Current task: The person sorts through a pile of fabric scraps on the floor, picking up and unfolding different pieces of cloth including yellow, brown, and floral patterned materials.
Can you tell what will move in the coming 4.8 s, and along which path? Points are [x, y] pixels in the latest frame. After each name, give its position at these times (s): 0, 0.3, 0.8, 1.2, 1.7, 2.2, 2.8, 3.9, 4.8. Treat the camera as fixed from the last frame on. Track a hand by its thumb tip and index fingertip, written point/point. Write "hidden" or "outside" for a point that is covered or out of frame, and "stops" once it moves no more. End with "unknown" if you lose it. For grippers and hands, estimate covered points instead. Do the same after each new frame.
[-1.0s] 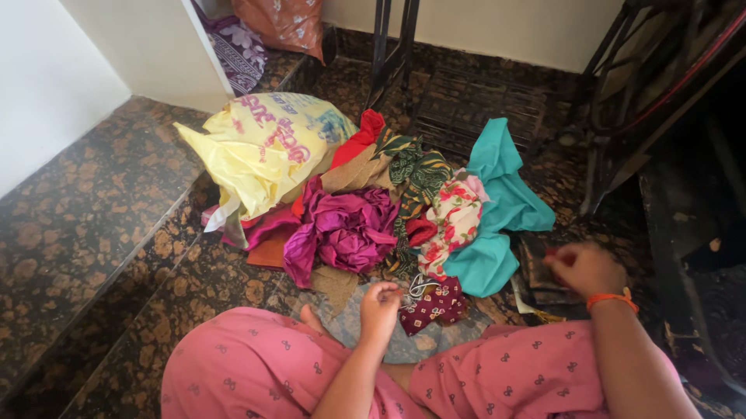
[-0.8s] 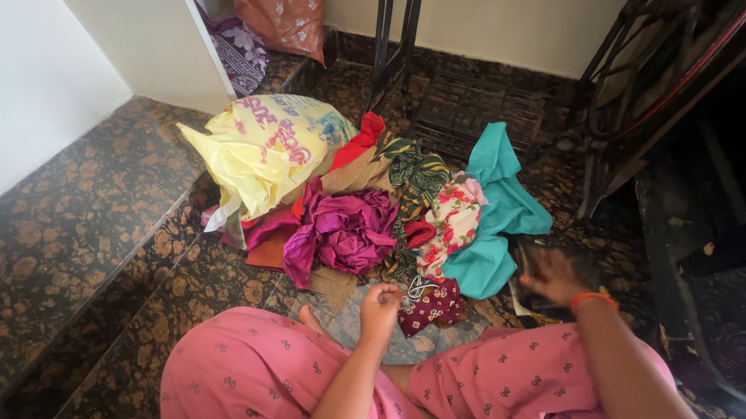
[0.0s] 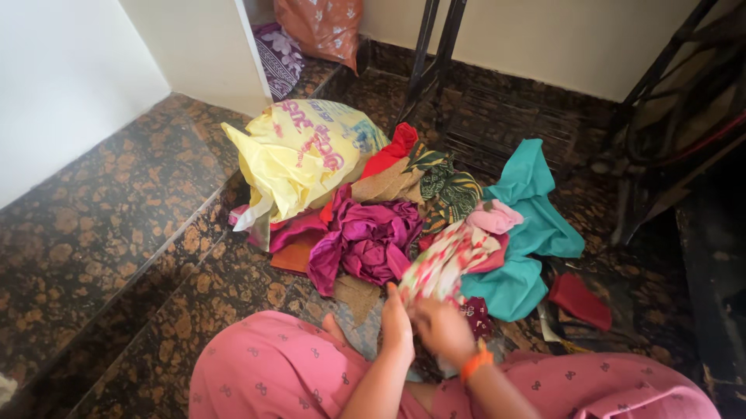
large white cloth with red flowers: [445, 261] [438, 274] [408, 291] [406, 286] [408, 304] [458, 268] [482, 244] [447, 276] [428, 272]
small white cloth with red flowers: hidden hidden hidden hidden hidden hidden [372, 286] [380, 342] [380, 342]
left hand: [392, 287]/[413, 288] [414, 300]/[421, 289] [394, 292]/[396, 256] [415, 293]/[409, 264] [363, 265]/[373, 257] [299, 270]/[320, 258] [319, 250]/[342, 243] [434, 296]/[415, 254] [306, 236]/[325, 228]
right hand: [418, 320]/[413, 313] [423, 336]/[417, 336] [437, 345]/[436, 318] [452, 322]/[459, 294] [462, 304]/[455, 292] [536, 218]/[522, 211] [473, 289]/[472, 258] [456, 237]/[440, 241] [557, 203]/[557, 199]

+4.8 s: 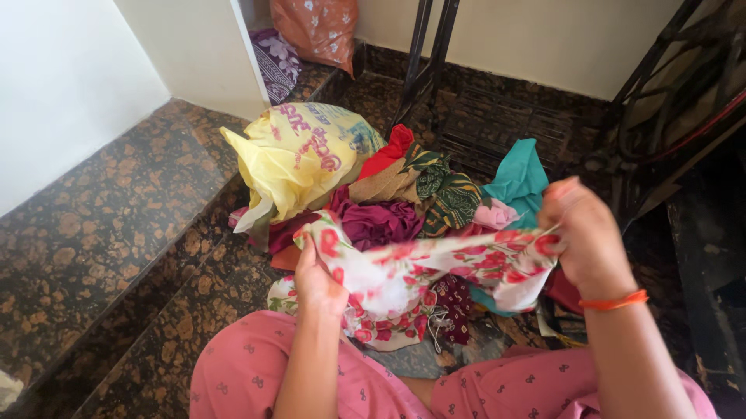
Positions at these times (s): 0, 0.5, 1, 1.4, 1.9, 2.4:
large white cloth with red flowers: [425, 265] [450, 264] [463, 162] [443, 235] [448, 251] [453, 252]
left hand: [309, 231]/[328, 225] [331, 233]/[335, 217] [276, 193]/[271, 178] [364, 259]/[365, 242] [355, 281]/[357, 276] [358, 283]/[346, 279]
right hand: [547, 200]/[547, 196] [567, 231]/[556, 222] [666, 212]/[683, 215] [585, 288]/[576, 271] [610, 304]/[613, 286] [633, 300]/[637, 288]

